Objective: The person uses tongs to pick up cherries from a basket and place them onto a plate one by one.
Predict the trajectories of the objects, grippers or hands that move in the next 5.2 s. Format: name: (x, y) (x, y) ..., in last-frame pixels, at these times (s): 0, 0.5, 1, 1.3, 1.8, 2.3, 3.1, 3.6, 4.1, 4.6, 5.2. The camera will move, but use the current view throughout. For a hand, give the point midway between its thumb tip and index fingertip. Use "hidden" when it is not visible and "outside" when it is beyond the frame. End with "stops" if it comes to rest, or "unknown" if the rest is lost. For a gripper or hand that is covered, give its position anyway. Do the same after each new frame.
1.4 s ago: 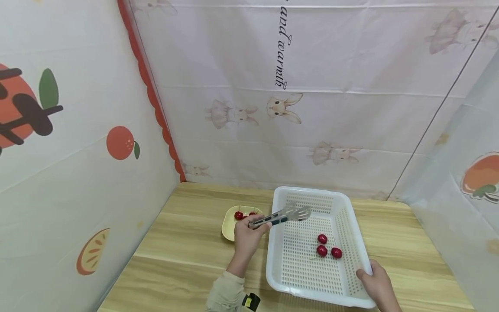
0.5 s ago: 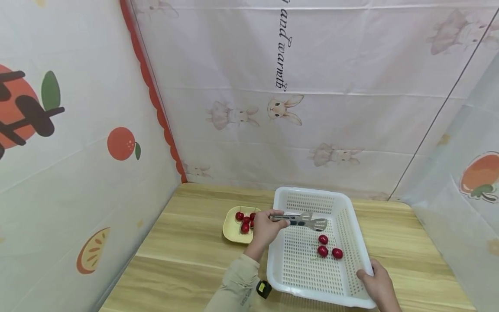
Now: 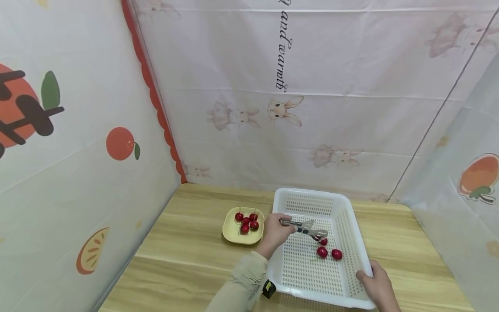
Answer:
metal tongs: (303, 228) (307, 233) (309, 235) (309, 233) (312, 234) (313, 233) (311, 228) (310, 221) (306, 220) (296, 221) (284, 224)
red cherry: (323, 241) (323, 241) (323, 241) (323, 241) (323, 241) (322, 239) (319, 232) (319, 223) (317, 221) (310, 219) (301, 218)
left hand: (291, 224) (296, 229) (294, 231) (295, 227) (297, 230) (301, 230) (302, 225) (301, 218) (296, 218) (285, 220) (271, 225)

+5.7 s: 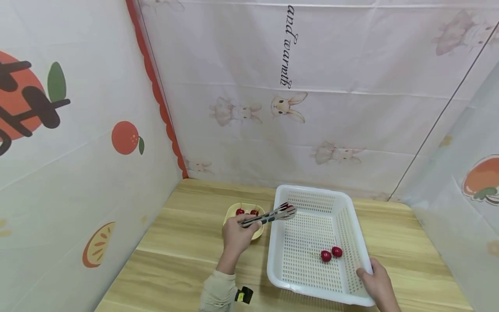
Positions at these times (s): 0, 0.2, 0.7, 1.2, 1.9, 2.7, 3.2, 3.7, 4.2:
metal tongs: (269, 217) (261, 214) (246, 215) (231, 220) (225, 223) (232, 220) (244, 218) (256, 215) (277, 214)
red cherry: (287, 209) (279, 205) (265, 203) (250, 208) (236, 229) (240, 231) stops
left hand: (256, 219) (249, 218) (234, 219) (220, 225) (213, 228) (221, 224) (233, 222) (244, 218) (263, 217)

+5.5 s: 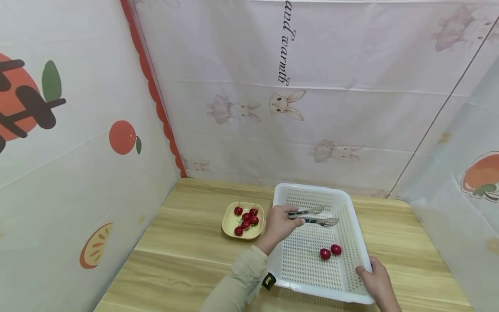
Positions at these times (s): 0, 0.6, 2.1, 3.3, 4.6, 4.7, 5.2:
metal tongs: (311, 217) (312, 220) (317, 237) (311, 243) (312, 236) (316, 228) (313, 220)
red cherry: (325, 254) (325, 254) (325, 254) (319, 257) (320, 244) (324, 235) (324, 225)
left hand: (298, 214) (299, 215) (305, 229) (301, 236) (302, 231) (302, 225) (301, 215)

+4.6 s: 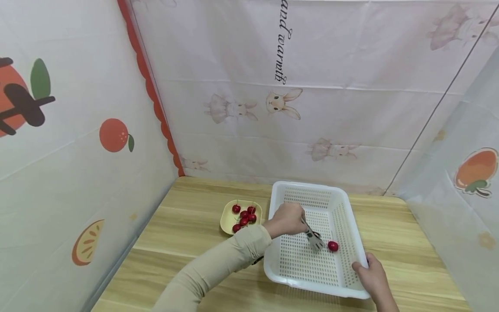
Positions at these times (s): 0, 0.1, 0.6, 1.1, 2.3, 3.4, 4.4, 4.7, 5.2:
metal tongs: (310, 233) (313, 226) (310, 217) (307, 215) (261, 208) (227, 214) (227, 214) (228, 210) (233, 211)
red cherry: (317, 241) (321, 232) (321, 222) (326, 214) (284, 198) (246, 202) (244, 208) stops
left hand: (299, 228) (300, 222) (298, 213) (295, 213) (249, 211) (216, 217) (215, 219) (216, 217) (221, 217)

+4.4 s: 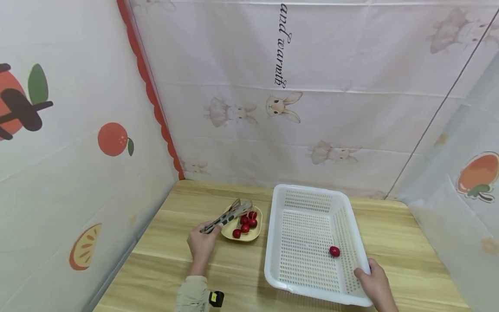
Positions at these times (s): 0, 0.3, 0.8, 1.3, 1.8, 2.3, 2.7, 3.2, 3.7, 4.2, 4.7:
metal tongs: (227, 218) (228, 214) (233, 215) (249, 220) (262, 224) (276, 229) (287, 230) (300, 232) (308, 234) (314, 237) (314, 237)
left hand: (215, 223) (216, 221) (221, 221) (236, 226) (247, 230) (260, 234) (271, 232) (283, 231) (293, 231) (301, 233) (301, 229)

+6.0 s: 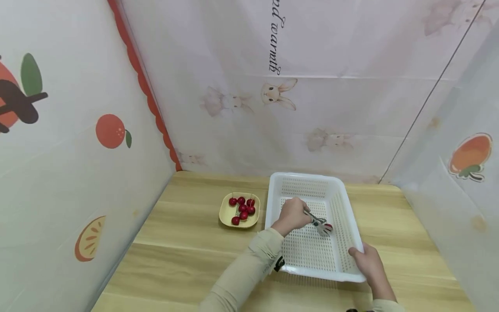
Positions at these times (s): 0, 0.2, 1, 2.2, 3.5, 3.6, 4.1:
metal tongs: (316, 221) (316, 219) (316, 213) (283, 205) (247, 206) (243, 207) (227, 210)
red cherry: (327, 228) (326, 224) (326, 217) (303, 203) (269, 197) (266, 195) (247, 198)
left hand: (307, 217) (307, 214) (306, 208) (271, 205) (235, 210) (232, 210) (215, 214)

